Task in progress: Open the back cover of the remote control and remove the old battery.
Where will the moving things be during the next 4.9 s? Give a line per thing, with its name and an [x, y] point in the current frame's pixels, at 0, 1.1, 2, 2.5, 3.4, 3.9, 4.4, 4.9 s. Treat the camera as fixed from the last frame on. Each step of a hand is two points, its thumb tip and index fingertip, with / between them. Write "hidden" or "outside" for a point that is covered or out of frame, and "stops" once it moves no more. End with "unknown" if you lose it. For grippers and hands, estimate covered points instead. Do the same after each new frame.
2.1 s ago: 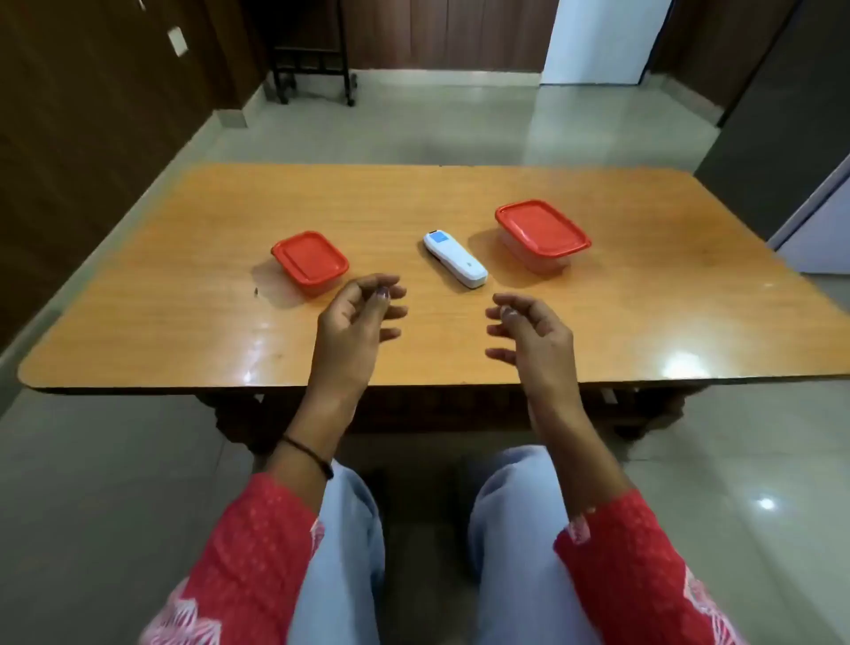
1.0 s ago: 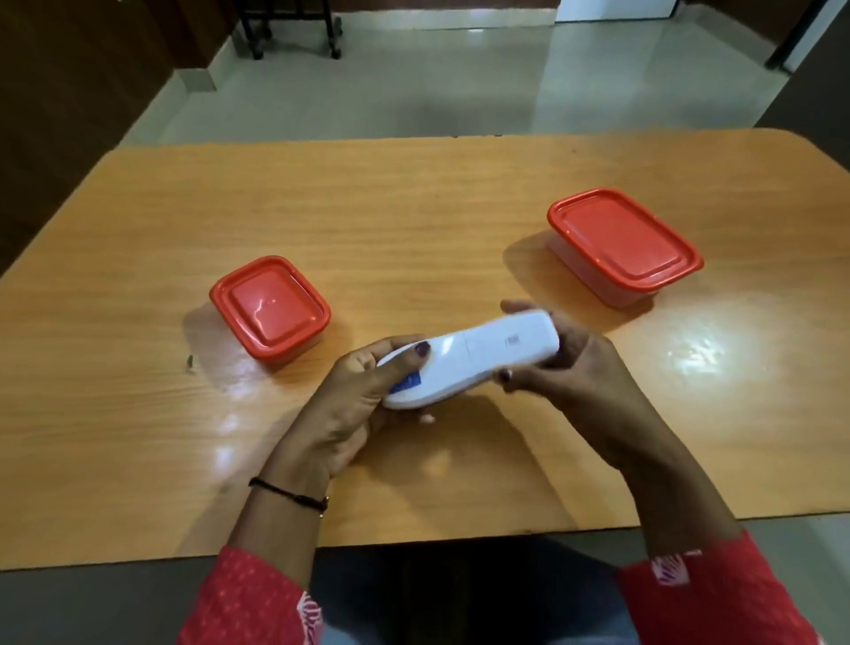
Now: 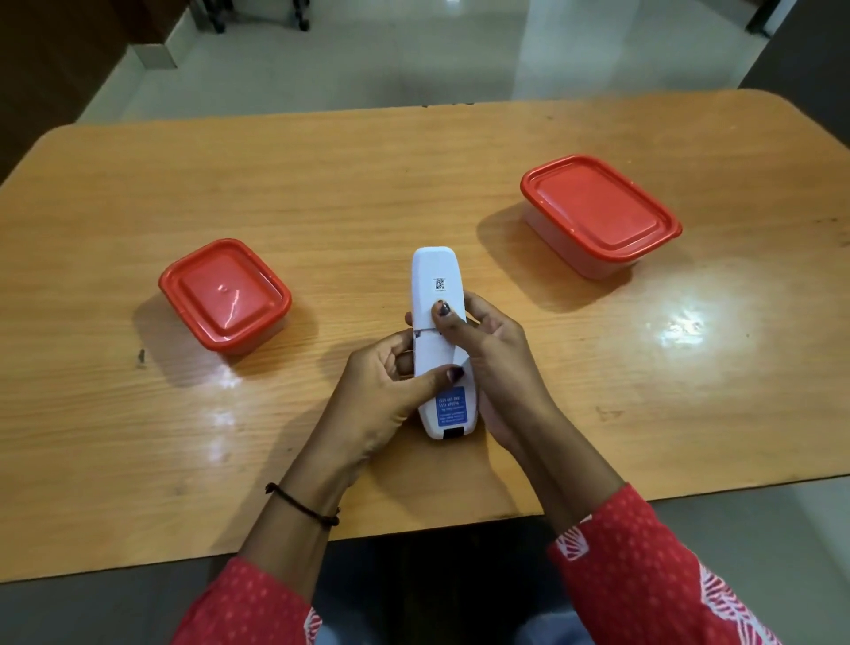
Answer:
white remote control: [444, 348] [407, 364] [426, 328] [424, 309] [418, 325] stops
white battery cover: [437, 286] [464, 335] [537, 330] stops
blue battery: hidden [432, 333] [448, 283] [449, 335] [421, 353] stops
blue battery: hidden [440, 338] [456, 289] [458, 330] [431, 351] stops
left hand: [456, 370]/[452, 330] [411, 365]/[422, 330] [420, 342]/[420, 312] [409, 314]/[395, 281] [453, 398]/[403, 288] [446, 387]/[408, 288] stops
right hand: [434, 308]/[429, 296] [460, 355]/[439, 298] [501, 314]/[512, 240] [417, 353]/[461, 338] [453, 343]/[424, 321] [437, 325]/[426, 324] [420, 321]/[422, 337] [432, 340]/[430, 339]

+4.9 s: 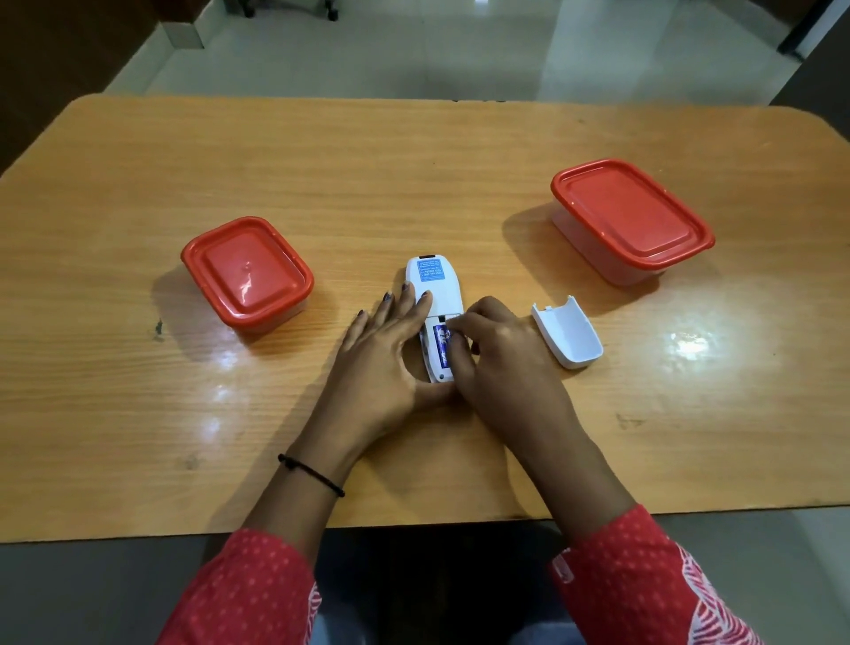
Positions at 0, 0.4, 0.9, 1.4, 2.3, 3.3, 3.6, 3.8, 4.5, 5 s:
blue battery: [441, 347] [440, 347] [441, 349] [434, 331] hidden hidden hidden hidden hidden [508, 353]
blue battery: [449, 343] [449, 343] [449, 343] [449, 343] [449, 343] [448, 329] [450, 335] [450, 336] [432, 374] [529, 340]
right hand: [455, 333]/[451, 333] [462, 323]/[448, 319] [449, 327]/[434, 322] [444, 310]/[438, 307] [517, 330]/[510, 327] [466, 324]/[450, 320] [468, 326]/[449, 315] [470, 323]/[448, 312] [442, 370]/[431, 360] [542, 336]/[538, 327]

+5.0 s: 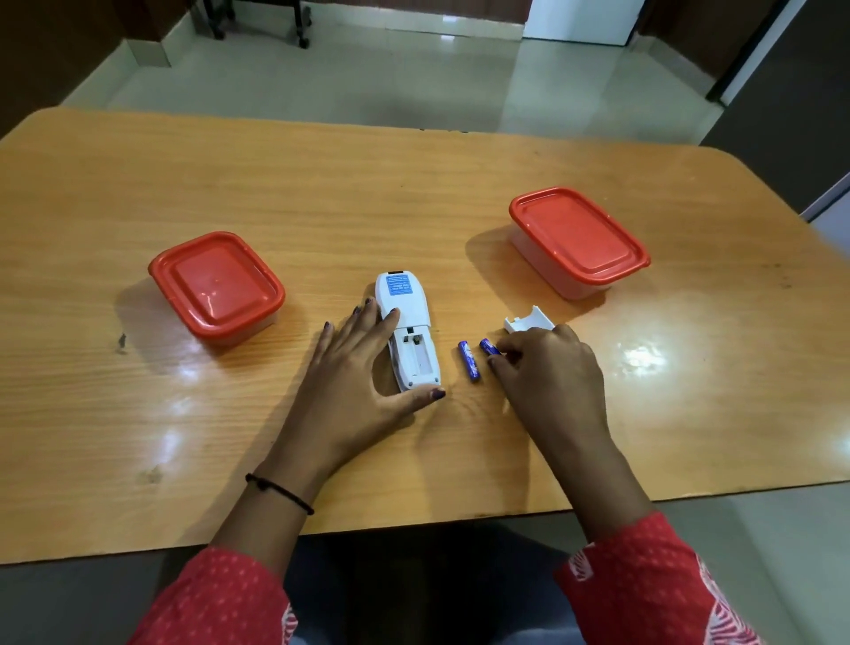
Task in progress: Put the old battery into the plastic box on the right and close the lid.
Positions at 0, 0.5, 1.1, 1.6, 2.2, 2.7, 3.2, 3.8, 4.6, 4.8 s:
blue battery: [469, 360] [469, 360] [469, 360] [469, 360] [469, 360] [469, 360] [469, 360] [469, 360] [595, 349] [655, 376]
blue battery: [491, 350] [506, 354] [506, 354] [506, 354] [506, 354] [506, 354] [506, 354] [506, 354] [681, 335] [680, 374]
large clear plastic box: [568, 261] [568, 261] [493, 294] outside outside [567, 520] [643, 364] [628, 360] stops
large red lid: [579, 234] [579, 234] [518, 239] outside [749, 599] [766, 361] [752, 350] [765, 366] stops
left hand: [443, 391]/[398, 295] [456, 337]/[454, 300] [639, 409]/[501, 268] outside unknown
right hand: [502, 345]/[498, 337] [553, 289]/[585, 252] [671, 371]/[660, 330] unknown

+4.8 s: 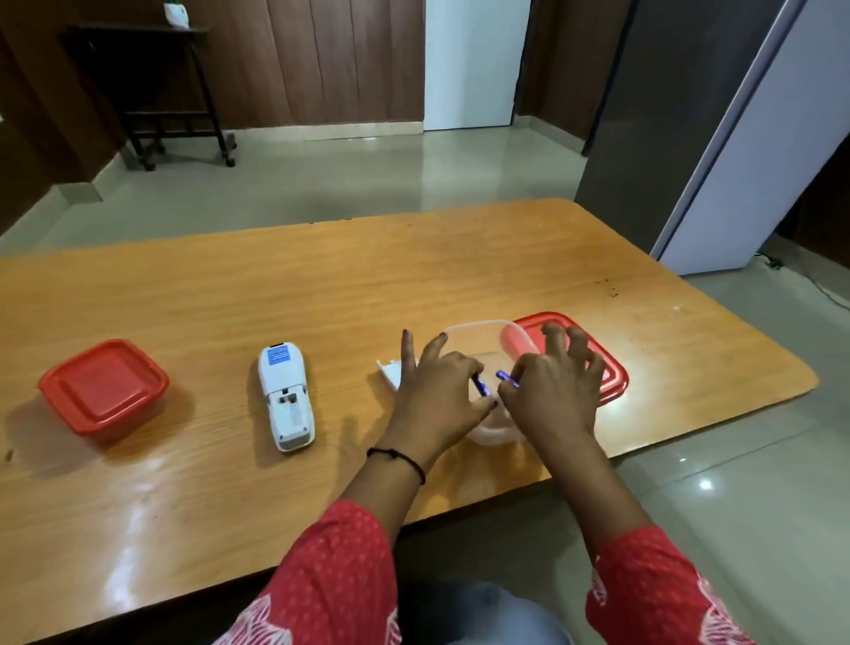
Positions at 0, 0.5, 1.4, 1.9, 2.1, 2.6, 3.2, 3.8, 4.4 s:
large clear plastic box: [489, 379] [489, 379] [493, 395] [497, 394] [495, 394] [498, 394] hidden hidden [595, 338]
large red lid: [566, 359] [564, 358] [505, 374] [506, 367] [501, 367] [506, 372] [393, 463] [410, 550] [609, 318]
left hand: [497, 386]/[482, 364] [466, 376]/[464, 345] [463, 423]/[481, 379] [465, 402]/[469, 385] [463, 400]/[461, 385] [470, 397]/[464, 405] [310, 465]/[353, 469] [312, 401]/[328, 499] [600, 350]/[550, 327]
right hand: [508, 380]/[521, 371] [575, 359]/[605, 343] [481, 438]/[474, 397] [527, 368]/[534, 334] [534, 381]/[545, 350] [542, 386]/[560, 365] [476, 438]/[435, 493] [505, 399]/[501, 507] [746, 280]/[667, 311]

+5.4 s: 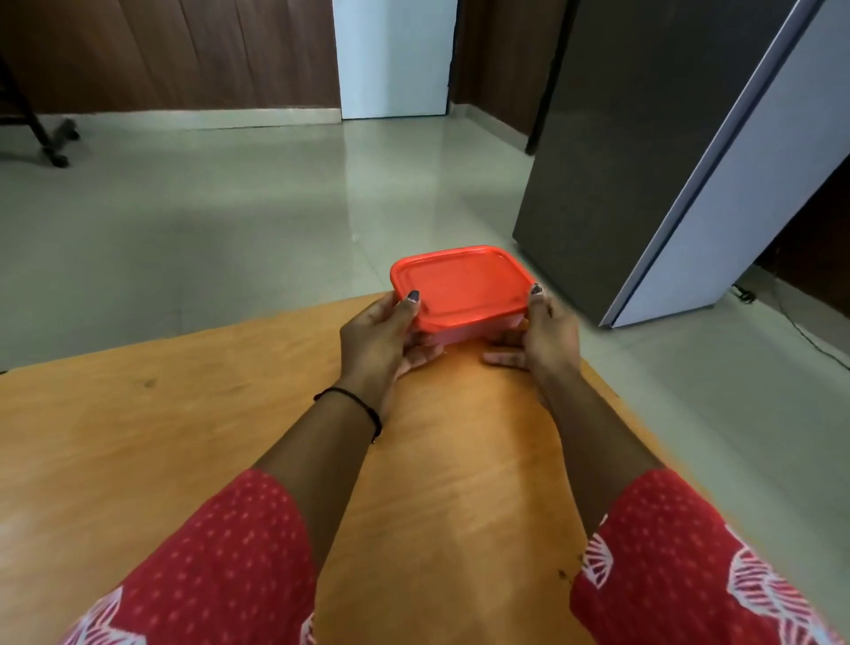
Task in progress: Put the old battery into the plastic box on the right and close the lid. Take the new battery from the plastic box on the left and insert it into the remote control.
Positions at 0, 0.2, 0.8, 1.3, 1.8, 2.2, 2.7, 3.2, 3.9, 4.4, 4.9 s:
right hand: [533, 289]/[515, 298] [551, 290]/[532, 300] unknown

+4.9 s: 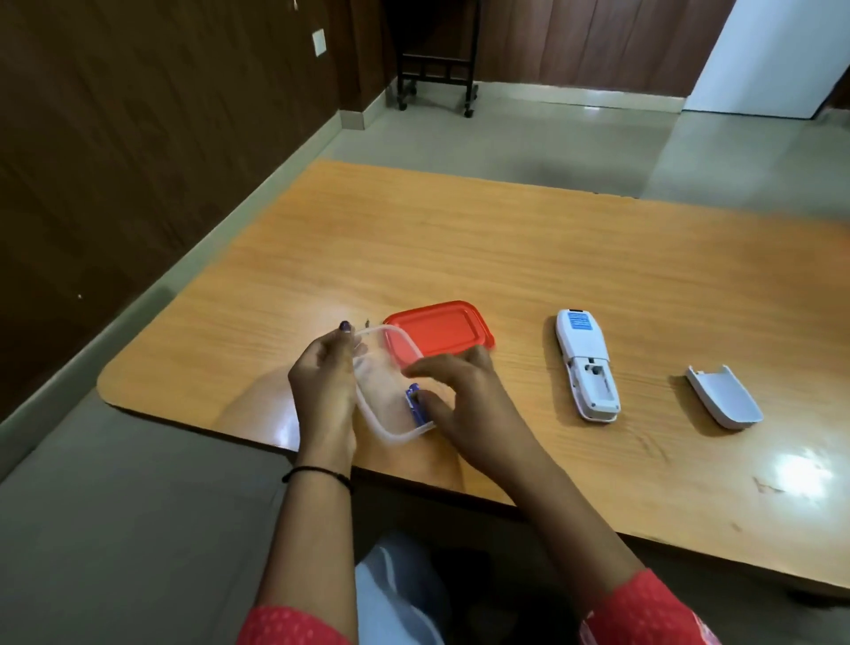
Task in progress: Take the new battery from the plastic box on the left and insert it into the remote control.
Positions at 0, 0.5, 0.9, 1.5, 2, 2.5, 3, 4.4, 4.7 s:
small clear plastic box: [390, 383] [386, 386] [383, 385] [417, 389] [417, 389] [417, 389] [417, 389] [384, 383] [376, 393]
blue battery: [414, 407] [387, 420] [371, 416] [543, 341] [650, 372] [637, 378] [600, 389] stops
left hand: [352, 331]/[359, 334] [349, 344]/[353, 332] [351, 346]/[352, 332] [394, 323]/[399, 303] [619, 419]/[593, 339] [618, 418]/[596, 344] [612, 411]/[586, 338] [361, 368]/[352, 358] [350, 374]/[351, 360]
right hand: [416, 388]/[400, 359] [392, 401]/[377, 383] [372, 405]/[367, 383] [527, 363]/[546, 324] [655, 375]/[654, 356] [644, 374]/[633, 347] [616, 401]/[599, 390] [395, 425]/[389, 420] [379, 458]/[378, 434]

